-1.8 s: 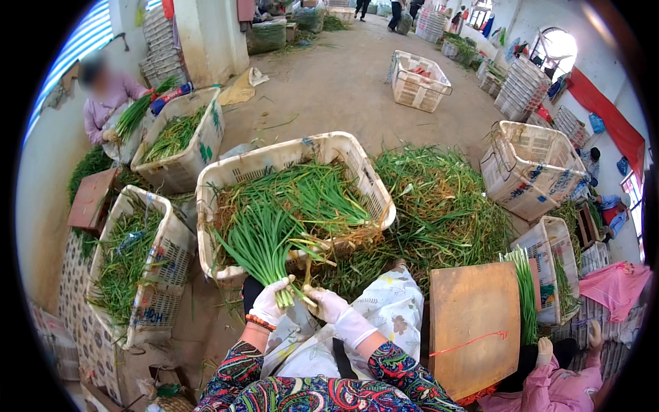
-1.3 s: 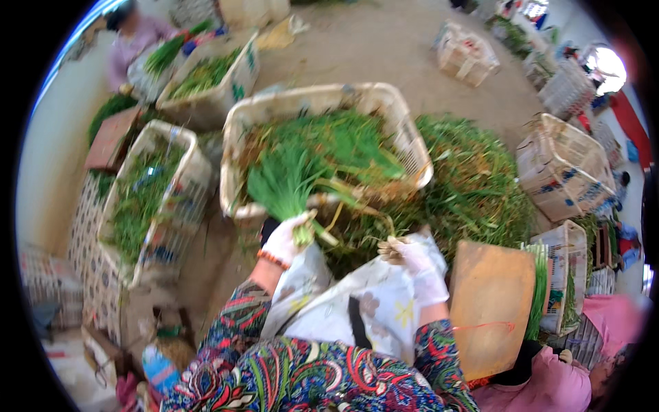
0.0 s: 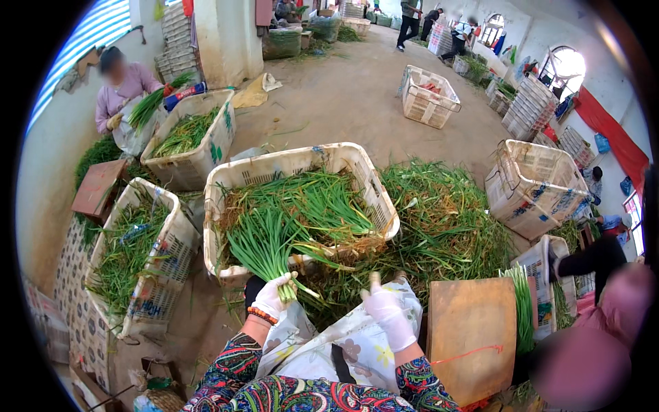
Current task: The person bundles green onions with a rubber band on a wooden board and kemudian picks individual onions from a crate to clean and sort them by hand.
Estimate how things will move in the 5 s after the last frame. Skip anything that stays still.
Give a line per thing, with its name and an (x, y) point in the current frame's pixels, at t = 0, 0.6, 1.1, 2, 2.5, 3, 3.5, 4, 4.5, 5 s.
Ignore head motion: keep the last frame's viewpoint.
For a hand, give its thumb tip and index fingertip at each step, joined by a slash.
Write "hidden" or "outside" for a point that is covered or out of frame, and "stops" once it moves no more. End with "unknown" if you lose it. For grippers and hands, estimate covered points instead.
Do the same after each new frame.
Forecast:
bunch of green onions: (267, 250) (270, 251) (271, 252) (267, 254) (265, 256) (254, 248) (256, 254) (269, 248) (272, 247) (277, 247)
left hand: (286, 273)/(295, 273) (293, 281)/(301, 281) (292, 281)/(300, 281) (290, 278)/(298, 276) (273, 282)/(288, 278) (271, 279)/(283, 274) (270, 278)/(279, 274) (297, 283)/(307, 277) (293, 275)/(302, 270) (297, 271)/(304, 268)
right hand: (363, 291)/(371, 281) (304, 293)/(308, 298) (309, 292)/(309, 295) (311, 294)/(310, 302) (302, 302)/(308, 309) (320, 277)/(323, 276) (372, 266)/(366, 273) (347, 273)/(339, 282) (335, 287)/(327, 295) (305, 306)/(308, 310)

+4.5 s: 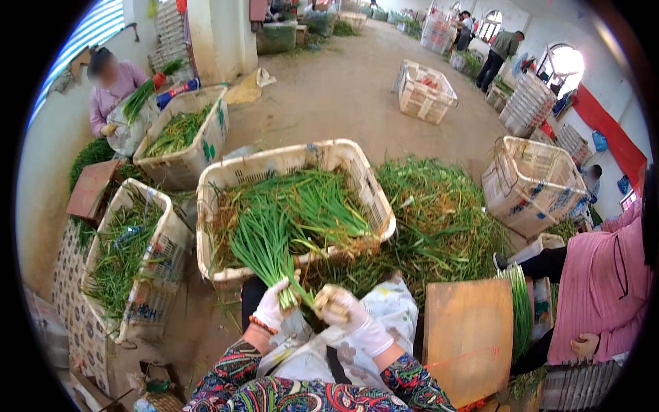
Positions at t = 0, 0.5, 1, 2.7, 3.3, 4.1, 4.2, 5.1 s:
bunch of green onions: (266, 250) (270, 250) (273, 255) (224, 229) (254, 254) (253, 246) (253, 251) (257, 250)
left hand: (287, 278)/(297, 273) (291, 274)/(298, 271) (291, 280)/(300, 276) (233, 261)/(252, 246) (284, 281)/(289, 276) (272, 267)/(276, 266) (275, 266)/(278, 266) (288, 277)/(293, 275)
right hand: (330, 293)/(322, 301) (300, 311)/(303, 315) (303, 301)/(310, 311) (336, 304)/(336, 291) (319, 276)/(323, 275) (336, 322)/(338, 320) (348, 313)/(350, 310) (295, 285)/(301, 285)

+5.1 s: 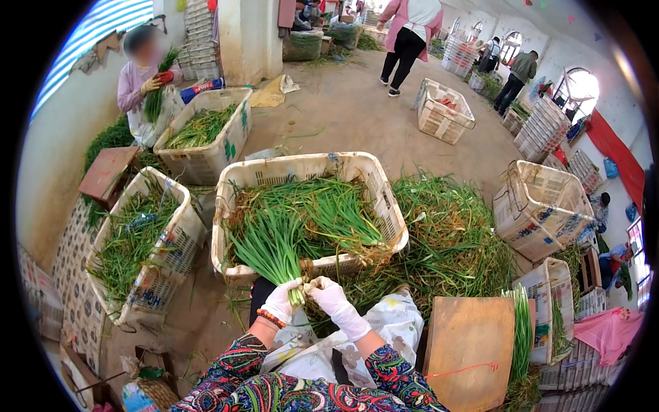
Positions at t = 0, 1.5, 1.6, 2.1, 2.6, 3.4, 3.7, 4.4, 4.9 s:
bunch of green onions: (272, 250) (273, 256) (268, 253) (271, 250) (271, 250) (272, 261) (272, 265) (287, 247) (287, 274)
left hand: (299, 279)/(304, 278) (295, 281)/(302, 278) (290, 276)/(296, 273) (291, 272)/(298, 268) (288, 269)/(294, 267) (288, 288)/(299, 284) (289, 293)/(298, 290) (293, 300)/(303, 298) (292, 324)/(298, 319)
right hand: (306, 287)/(311, 288) (314, 310)/(317, 313) (323, 317)/(325, 318) (304, 284)/(304, 277) (310, 286)/(308, 285) (313, 298)/(309, 308) (306, 286)/(305, 299) (311, 303)/(314, 306) (295, 339)/(300, 346)

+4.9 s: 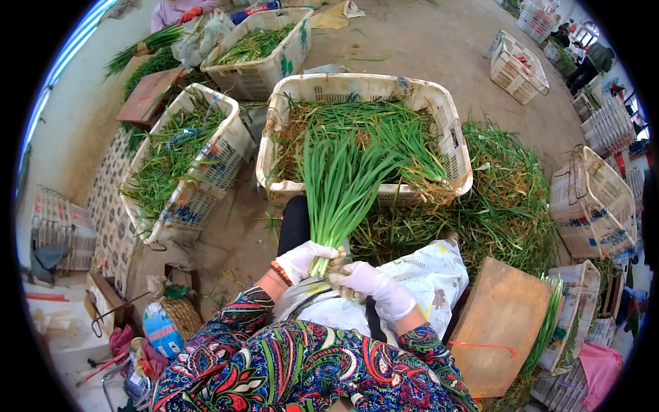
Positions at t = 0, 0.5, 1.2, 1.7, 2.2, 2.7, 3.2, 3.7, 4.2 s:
bunch of green onions: (340, 196) (330, 209) (307, 207) (328, 209) (320, 223) (322, 226) (323, 225) (326, 239) (324, 239)
left hand: (335, 253)/(343, 249) (277, 293)/(289, 280) (269, 283)/(275, 278) (271, 279)/(277, 261) (267, 279)/(262, 260) (263, 276)/(262, 260) (246, 266)/(251, 249) stops
right hand: (335, 269)/(338, 278) (354, 217)/(335, 214) (344, 238)/(338, 217) (273, 290)/(245, 257) (395, 160)/(395, 155) (366, 171)/(363, 178) (444, 181)/(437, 179) (412, 188)/(403, 185) (438, 175)/(440, 177)

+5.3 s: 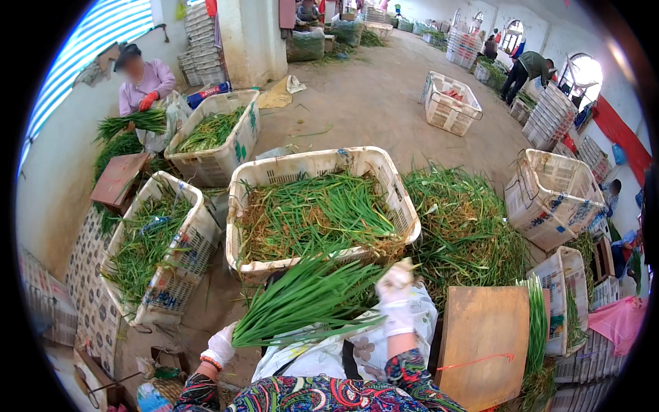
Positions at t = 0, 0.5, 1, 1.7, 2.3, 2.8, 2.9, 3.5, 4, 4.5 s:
bunch of green onions: (302, 302) (285, 286) (310, 320) (367, 324) (404, 312) (415, 370) (455, 384) (493, 358) (495, 354) (487, 359)
left hand: (239, 338)/(238, 324) (264, 350)/(267, 344) (259, 375)/(273, 371) (261, 347)/(269, 347) (365, 277)/(347, 202) (359, 221)/(366, 213) (360, 215)/(366, 205) (386, 278)/(392, 267) (447, 265)/(459, 249) (497, 308)/(502, 307)
right hand: (406, 262)/(406, 268) (320, 320)/(319, 280) (292, 340)/(256, 316) (367, 327)/(349, 296) (387, 310)/(368, 308) (418, 376)/(403, 368) (453, 384)/(452, 374) (484, 343)/(515, 342) (485, 340)/(518, 338) (478, 340)/(513, 338)

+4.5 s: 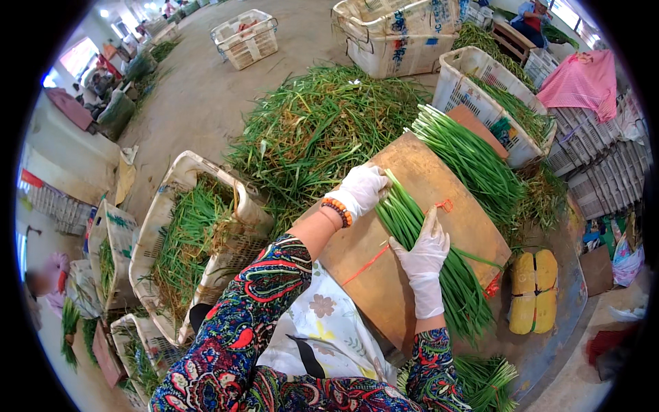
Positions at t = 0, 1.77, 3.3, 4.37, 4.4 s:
bunch of green onions: (430, 247) (428, 248) (299, 363) stops
left hand: (383, 191)/(389, 185) (288, 124)/(299, 129) unknown

